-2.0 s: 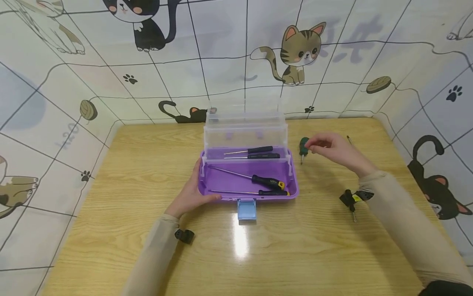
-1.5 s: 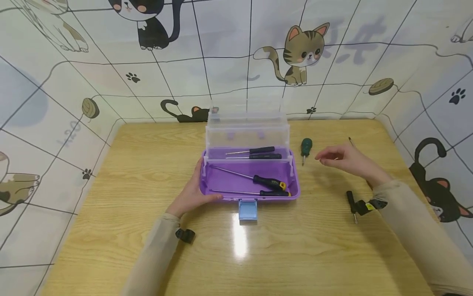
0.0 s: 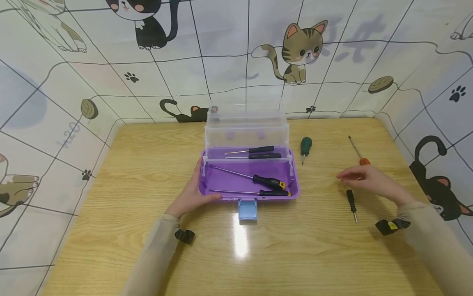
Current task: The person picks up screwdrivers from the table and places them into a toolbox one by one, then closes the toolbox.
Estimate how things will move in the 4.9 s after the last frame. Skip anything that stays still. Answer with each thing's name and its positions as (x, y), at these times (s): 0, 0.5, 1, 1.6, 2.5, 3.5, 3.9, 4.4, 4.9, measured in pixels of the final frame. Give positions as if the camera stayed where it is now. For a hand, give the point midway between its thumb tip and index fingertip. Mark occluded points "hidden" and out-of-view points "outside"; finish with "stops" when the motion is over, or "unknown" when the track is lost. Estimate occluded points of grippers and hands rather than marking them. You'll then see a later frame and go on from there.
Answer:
orange-handled screwdriver: (364, 162) (364, 162) (364, 162) (362, 164) (359, 164) (354, 162) (346, 160) (341, 161) (339, 160)
right hand: (344, 180) (357, 175) (366, 170) (372, 167) (370, 169) (364, 166) (358, 165) (354, 167) (352, 166)

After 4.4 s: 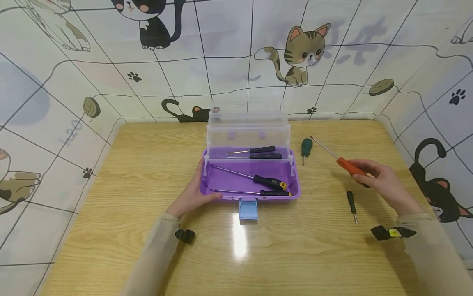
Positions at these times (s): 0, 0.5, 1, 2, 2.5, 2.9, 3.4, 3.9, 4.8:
orange-handled screwdriver: (341, 162) (340, 161) (338, 159) (328, 161) (322, 163) (316, 164) (308, 166) (302, 168) (285, 172)
right hand: (355, 169) (353, 167) (352, 166) (342, 168) (336, 168) (330, 169) (322, 170) (315, 172) (300, 177)

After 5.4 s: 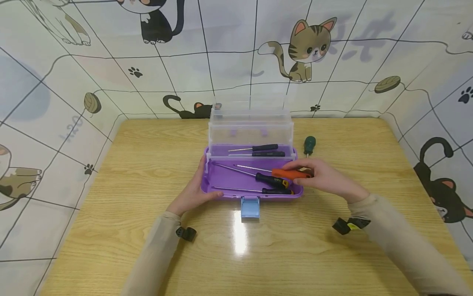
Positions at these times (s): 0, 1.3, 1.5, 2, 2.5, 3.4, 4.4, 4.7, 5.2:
orange-handled screwdriver: (277, 173) (258, 180) stops
right hand: (292, 177) (271, 183) (271, 184) (272, 182) (274, 179) (291, 173) (313, 175) (317, 177) (325, 179)

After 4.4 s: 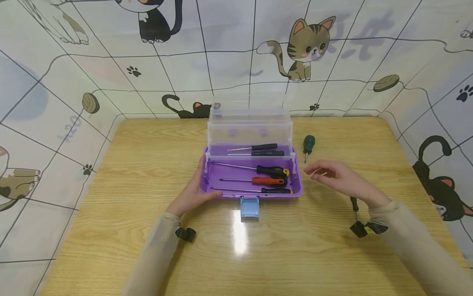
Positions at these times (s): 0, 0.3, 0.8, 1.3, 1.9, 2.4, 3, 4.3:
small black screwdriver: (355, 205) (355, 205) (355, 205) (355, 205) (355, 205) (352, 203) (352, 201) (341, 184)
right hand: (312, 174) (316, 176) (324, 178) (336, 179) (349, 187) (352, 191) (357, 195) (353, 185)

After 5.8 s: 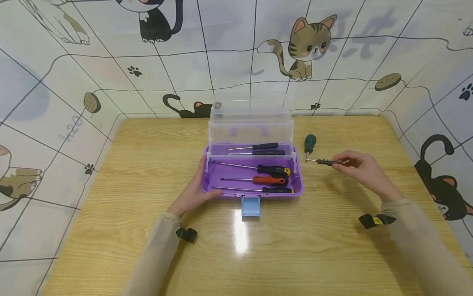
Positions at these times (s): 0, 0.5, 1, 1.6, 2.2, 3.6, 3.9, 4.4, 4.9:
small black screwdriver: (324, 162) (322, 158) (321, 155) (320, 149) (313, 145) (298, 139) (297, 136) (291, 128) (284, 122)
right hand: (336, 164) (333, 161) (333, 157) (332, 151) (325, 147) (309, 140) (308, 138) (303, 130) (295, 123)

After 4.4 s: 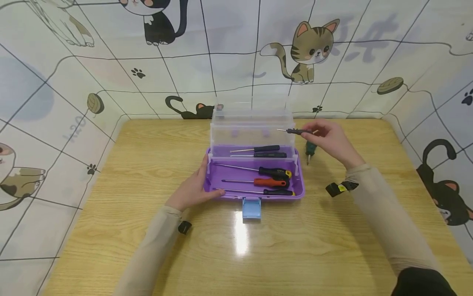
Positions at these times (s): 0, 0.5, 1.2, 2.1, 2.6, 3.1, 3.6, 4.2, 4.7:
small black screwdriver: (293, 131) (286, 125) (278, 116) (265, 116) (263, 118) stops
right hand: (305, 133) (297, 126) (288, 117) (275, 115) (274, 117) (283, 115) (295, 117) (304, 123) (307, 132)

